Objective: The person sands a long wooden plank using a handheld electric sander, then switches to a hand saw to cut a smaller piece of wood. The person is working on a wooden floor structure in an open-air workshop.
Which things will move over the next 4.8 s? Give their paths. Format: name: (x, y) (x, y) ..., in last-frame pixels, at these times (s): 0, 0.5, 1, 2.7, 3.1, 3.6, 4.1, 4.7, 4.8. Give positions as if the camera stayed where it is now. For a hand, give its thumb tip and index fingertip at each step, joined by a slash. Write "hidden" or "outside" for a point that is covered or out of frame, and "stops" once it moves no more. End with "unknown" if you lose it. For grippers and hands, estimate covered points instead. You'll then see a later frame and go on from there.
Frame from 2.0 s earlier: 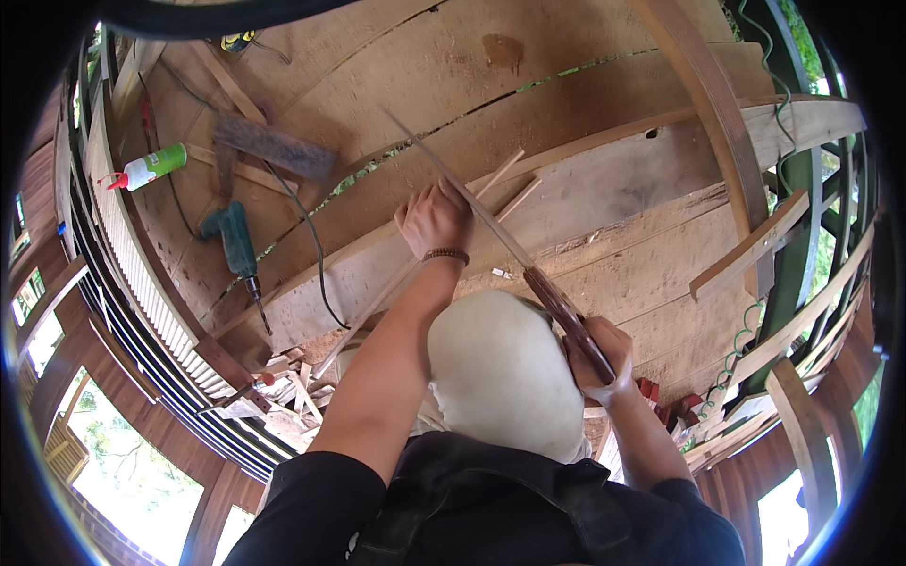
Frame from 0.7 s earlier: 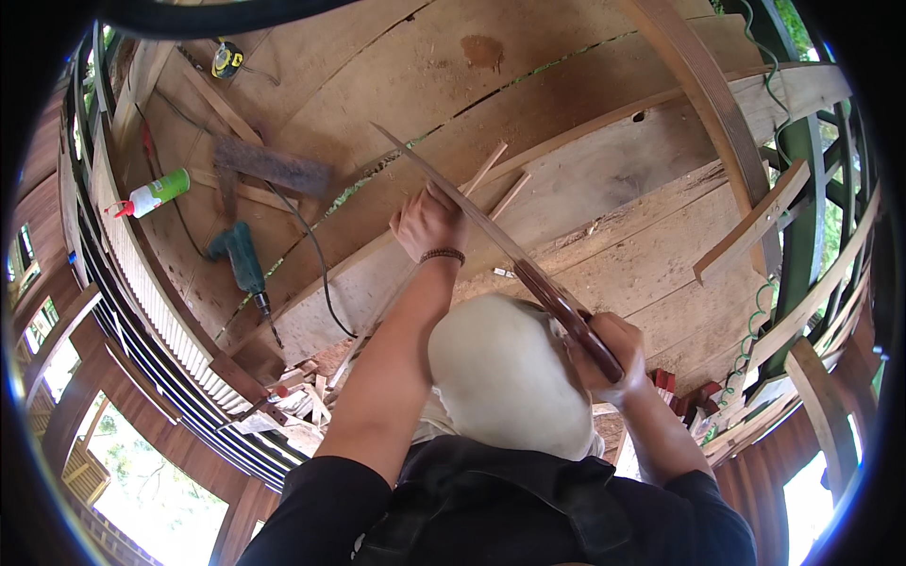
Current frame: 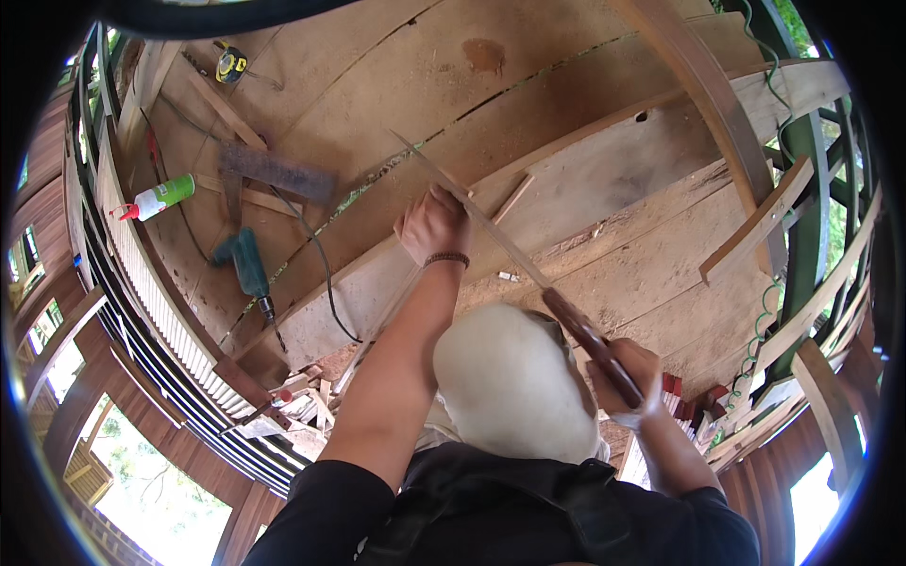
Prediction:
hand saw with dark wooden handle: (527, 266) (579, 223) (598, 229) (540, 279) (540, 279) (529, 264) (520, 245) (528, 266) (520, 259)
long thin wooden strip: (403, 294) (393, 294) (402, 285) (421, 290) (421, 283) (416, 291) (405, 281) (412, 278) (413, 278)
left hand: (435, 189)/(442, 205) (439, 187)/(441, 193) (481, 180)/(479, 170) (473, 216)/(470, 213) (468, 211)/(465, 212) (465, 210)/(462, 207) (455, 199)/(455, 196) (455, 196)/(456, 205) (456, 198)/(456, 206)
right hand: (591, 367)/(601, 367) (617, 342)/(623, 337) (623, 336)/(628, 340) (588, 362)/(595, 361) (585, 358)/(595, 359) (585, 343)/(594, 347) (582, 333)/(591, 338) (597, 366)/(603, 370) (595, 367)/(602, 370)

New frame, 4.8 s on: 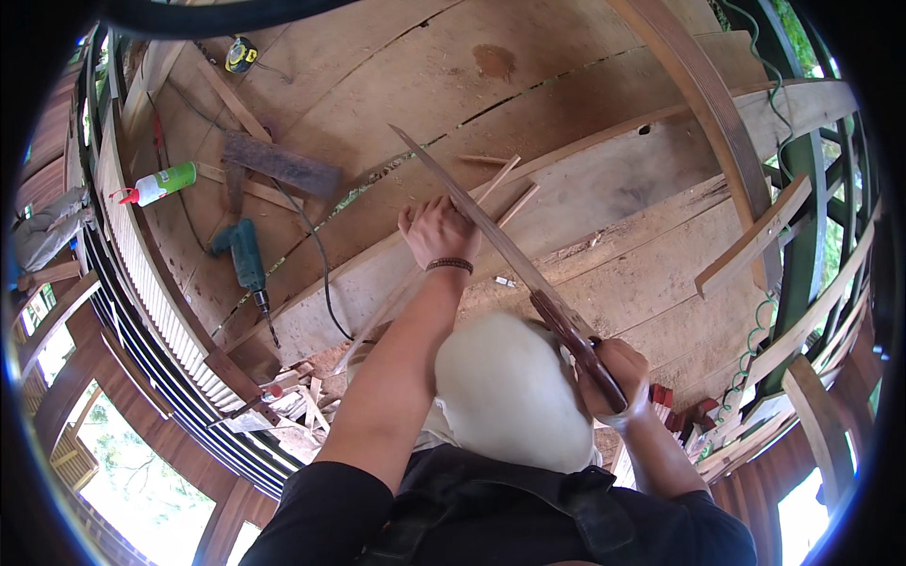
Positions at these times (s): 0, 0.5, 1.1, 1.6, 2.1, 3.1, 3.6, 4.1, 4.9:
hand saw with dark wooden handle: (518, 263) (537, 285) (548, 293) (524, 265) (563, 306) (543, 280) (517, 254) (526, 267) (581, 231)
left hand: (456, 200)/(456, 208) (458, 207)/(456, 210) (460, 207)/(454, 207) (453, 202)/(456, 212) (448, 199)/(451, 208) (453, 200)/(456, 209) (449, 192)/(453, 203) (448, 193)/(451, 206) (451, 182)/(453, 193)
right hand: (589, 373)/(595, 376) (592, 383)/(597, 382) (609, 387)/(613, 388) (597, 373)/(604, 375) (619, 398)/(624, 403) (597, 367)/(604, 375) (589, 365)/(594, 368) (588, 369)/(596, 371) (615, 354)/(621, 349)

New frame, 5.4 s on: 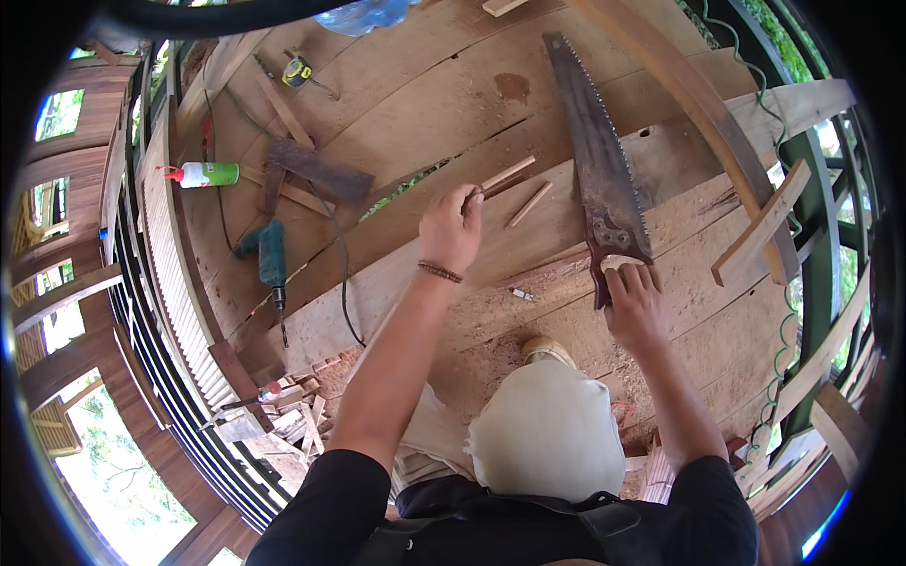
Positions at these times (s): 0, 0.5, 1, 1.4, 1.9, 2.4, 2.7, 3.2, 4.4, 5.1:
hand saw with dark wooden handle: (603, 170) (605, 174) (605, 174) (605, 174) (605, 174) (605, 174) (605, 174) (605, 174) (606, 173) (587, 238)
long thin wooden strip: (406, 286) (413, 339) (374, 377) (409, 360) (413, 349) (423, 333) (450, 279) (436, 261) (447, 267) (438, 277)
short thin wooden offcut: (528, 196) (558, 218) (531, 183) (512, 159) (508, 174) stops
short thin wooden offcut: (508, 173) (556, 226) (540, 309) (517, 169) (497, 190) stops
left hand: (475, 195)/(471, 190) (502, 277)/(498, 279) (487, 329)/(484, 331) (449, 277)/(472, 273) (455, 251)/(469, 246) (471, 187)/(487, 185) (456, 274)/(457, 264) (434, 266)/(436, 251) (479, 248)/(481, 228) (492, 214)/(488, 218)
right hand: (613, 291)/(613, 272) (525, 245)/(520, 241) (534, 319)/(546, 308) (517, 168)/(525, 157) (482, 282)/(485, 274) (444, 322)/(441, 317) (459, 266)/(449, 274) (525, 224)/(555, 185) (585, 289)/(609, 268) (581, 354)/(598, 309)

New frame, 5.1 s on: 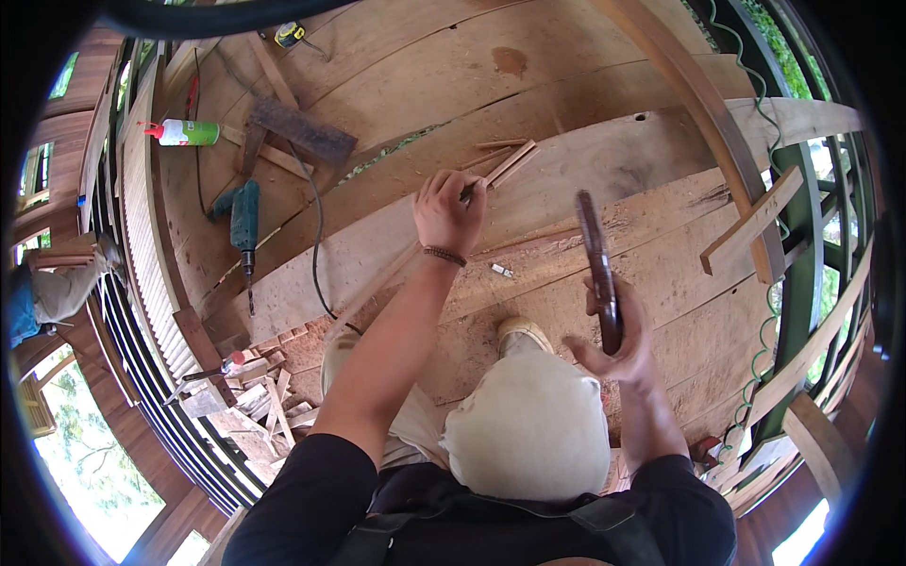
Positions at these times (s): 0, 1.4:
hand saw with dark wooden handle: (583, 205) (544, 247)
right hand: (567, 331)/(588, 285) (584, 336)/(584, 320)

